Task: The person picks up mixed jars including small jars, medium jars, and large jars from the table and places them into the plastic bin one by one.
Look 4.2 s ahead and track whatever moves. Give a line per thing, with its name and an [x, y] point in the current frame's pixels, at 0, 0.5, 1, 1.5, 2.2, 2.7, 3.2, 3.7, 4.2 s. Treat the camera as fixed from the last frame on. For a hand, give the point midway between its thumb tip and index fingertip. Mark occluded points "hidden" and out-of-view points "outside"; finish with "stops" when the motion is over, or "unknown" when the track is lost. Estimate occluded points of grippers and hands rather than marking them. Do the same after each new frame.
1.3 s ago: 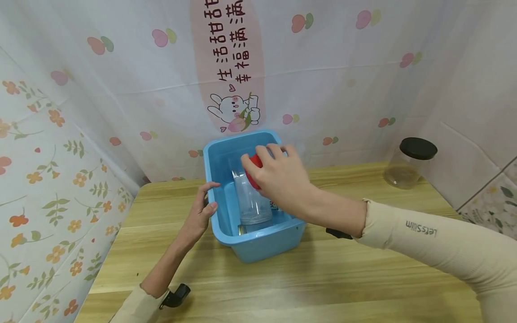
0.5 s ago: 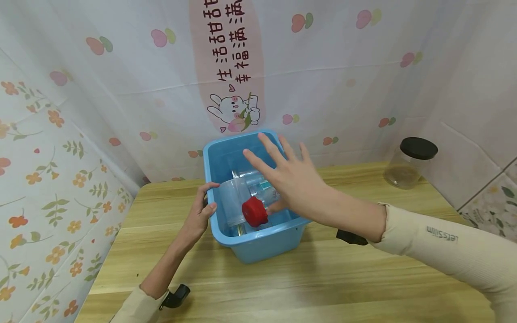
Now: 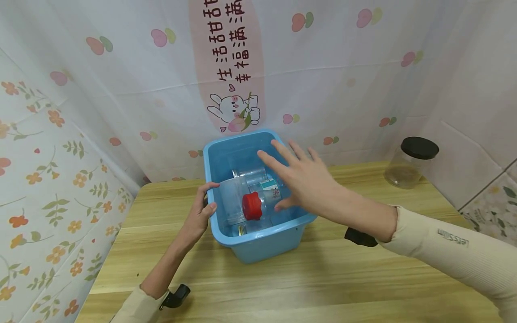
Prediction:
right hand: [270, 183] [286, 176] [300, 172] [312, 176] [323, 175] [332, 178] [345, 177] [358, 176] [374, 173]

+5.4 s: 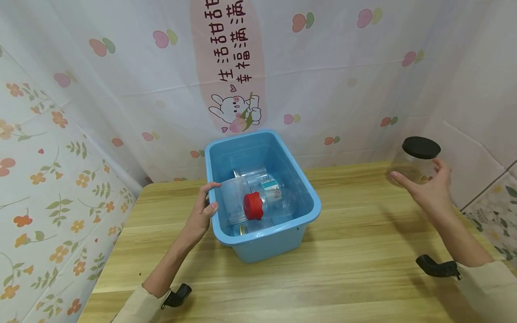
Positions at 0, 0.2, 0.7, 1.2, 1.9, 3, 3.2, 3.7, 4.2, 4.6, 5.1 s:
right hand: [421, 166] [423, 163] [427, 156] [427, 153] [426, 150] [425, 146] [426, 146] [427, 147] [427, 148] [422, 149] [420, 150]

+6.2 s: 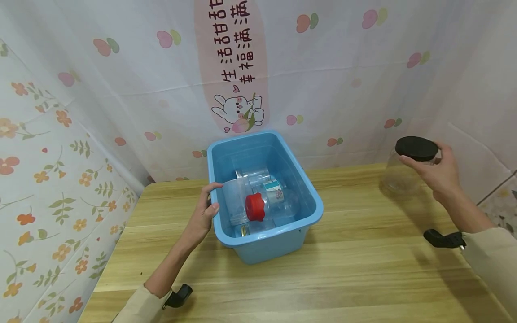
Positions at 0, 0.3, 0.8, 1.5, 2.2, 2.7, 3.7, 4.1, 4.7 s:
large clear jar with black lid: [407, 165] [403, 164] [400, 163] [395, 162] [387, 162] [383, 161] [371, 158] [363, 158] [354, 157]
right hand: [422, 148] [419, 147] [416, 146] [410, 146] [400, 146] [397, 146] [383, 142] [375, 142] [366, 141]

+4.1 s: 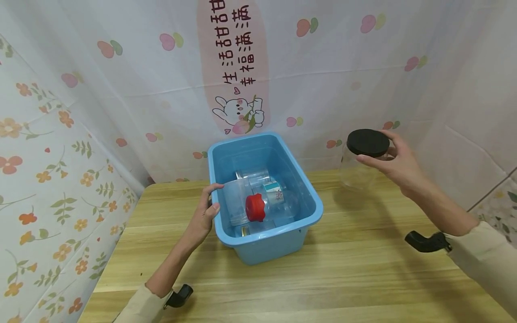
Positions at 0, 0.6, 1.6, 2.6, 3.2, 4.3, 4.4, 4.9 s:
large clear jar with black lid: [362, 160] [352, 159] [344, 155] [328, 144] [321, 135] [283, 138] [280, 141] [275, 153]
right hand: [373, 144] [364, 143] [354, 139] [335, 128] [327, 119] [277, 135] [272, 139] [255, 160]

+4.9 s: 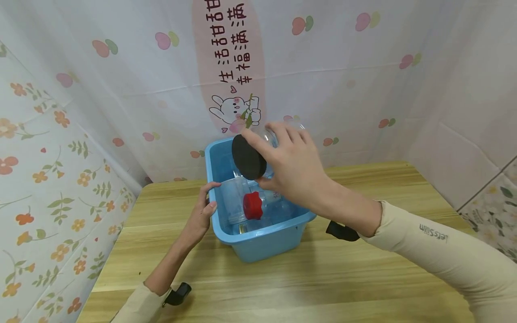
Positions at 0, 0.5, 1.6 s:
large clear jar with black lid: [271, 151] [269, 157] [260, 180]
right hand: [251, 158] [247, 169] [243, 188]

